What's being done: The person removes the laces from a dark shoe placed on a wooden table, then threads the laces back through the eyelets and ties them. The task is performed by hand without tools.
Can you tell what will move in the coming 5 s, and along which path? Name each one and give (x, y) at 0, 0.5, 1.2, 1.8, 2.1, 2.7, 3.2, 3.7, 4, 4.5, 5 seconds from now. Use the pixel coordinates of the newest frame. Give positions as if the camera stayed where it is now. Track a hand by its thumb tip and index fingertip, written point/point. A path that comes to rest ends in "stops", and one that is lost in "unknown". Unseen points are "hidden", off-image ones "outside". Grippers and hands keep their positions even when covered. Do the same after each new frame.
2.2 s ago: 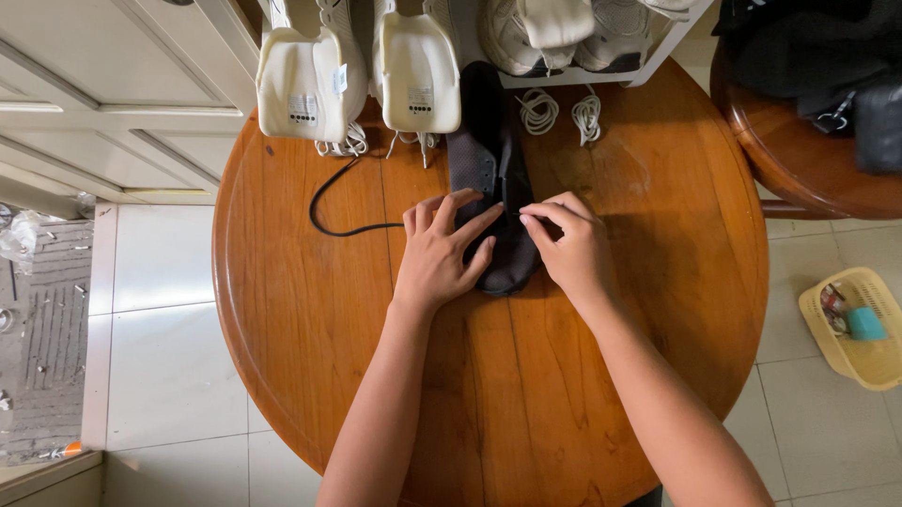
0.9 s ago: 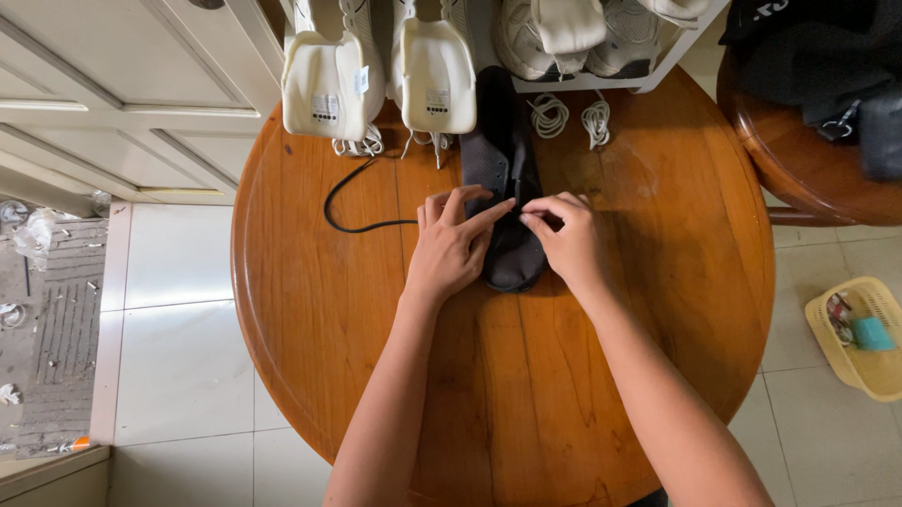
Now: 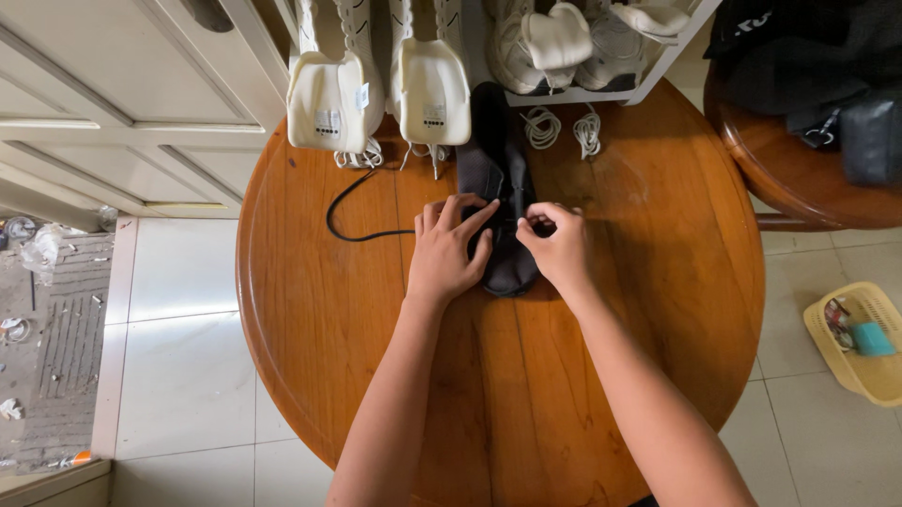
black shoelace: (383, 234) (384, 236) (389, 235) (370, 240) (435, 203) (431, 221) (391, 231) (388, 234) (361, 238) (419, 220) (368, 234)
left hand: (487, 235)/(497, 203) (498, 231)/(499, 216) (500, 230)/(498, 220) (471, 213)/(468, 205) (411, 207)/(408, 200) (403, 220)/(397, 196) (488, 221)/(495, 212) (481, 218)/(480, 213) (445, 219)/(447, 212) (391, 218)/(392, 215) (462, 228)/(458, 209)
right hand: (519, 223)/(524, 217) (518, 225)/(522, 216) (524, 265)/(519, 204) (529, 277)/(521, 205) (529, 275)/(522, 201) (533, 287)/(522, 201) (532, 292)/(519, 203) (528, 292)/(538, 182) (527, 288)/(535, 182) (526, 286)/(533, 183) (531, 267)/(538, 180)

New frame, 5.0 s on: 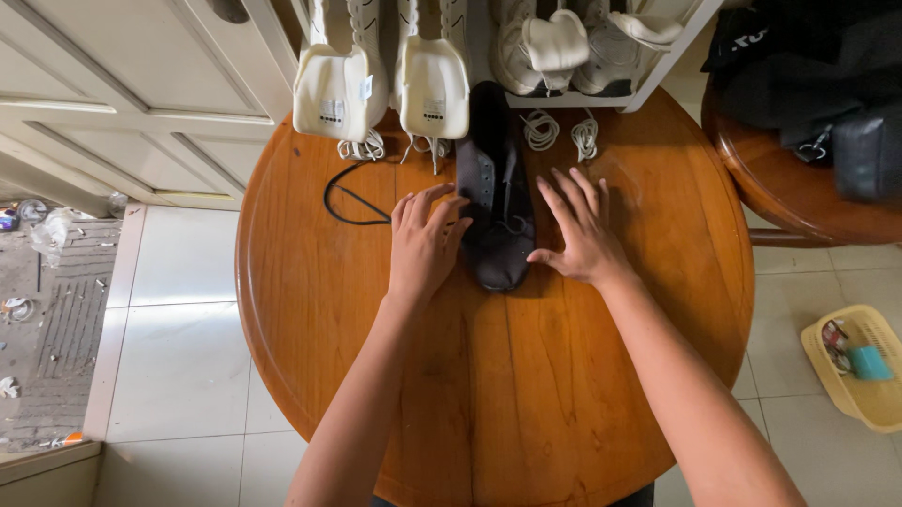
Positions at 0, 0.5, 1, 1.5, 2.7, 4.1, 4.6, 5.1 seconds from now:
black shoelace: (375, 221) (379, 221) (449, 210) (438, 207) (447, 211) (448, 222) (443, 212) (437, 202)
left hand: (466, 220)/(462, 202) (474, 223)/(465, 215) (437, 206)/(432, 205) (417, 206)/(408, 202) (417, 210)/(431, 206) (441, 230)/(429, 229) (444, 230)/(430, 219) (451, 240)/(448, 221)
right hand: (530, 262)/(542, 180) (534, 239)/(541, 181) (525, 250)/(529, 190) (525, 249)/(527, 191) (523, 247)/(526, 192) (497, 217)/(495, 199) (482, 214)/(489, 209) (515, 203)/(518, 190)

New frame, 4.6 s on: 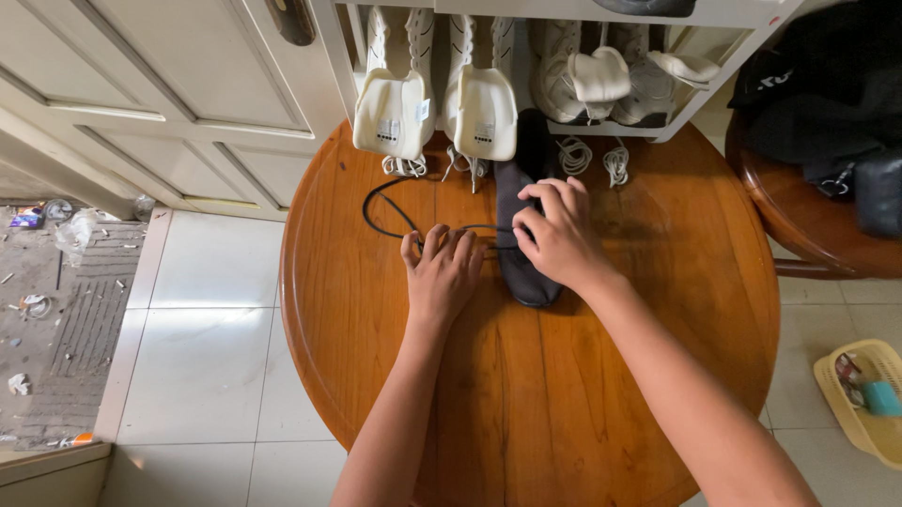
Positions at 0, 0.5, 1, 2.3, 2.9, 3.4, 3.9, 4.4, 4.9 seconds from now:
black shoelace: (482, 228) (477, 219) (478, 216) (490, 233) (533, 237) (526, 241) (513, 245) stops
left hand: (481, 245)/(468, 234) (488, 255)/(486, 237) (485, 254)/(487, 224) (479, 250)/(477, 234) (480, 248)/(479, 241) (479, 249)/(479, 241) (479, 249)/(479, 239) (479, 250)/(479, 241) (484, 257)/(481, 247)
right hand: (517, 232)/(525, 227) (552, 222)/(555, 210) (516, 258)/(519, 244) (536, 242)/(533, 233) (648, 179)/(652, 163) (666, 219)/(667, 204) (587, 240)/(606, 210) (568, 242)/(575, 213) (538, 264)/(532, 226)

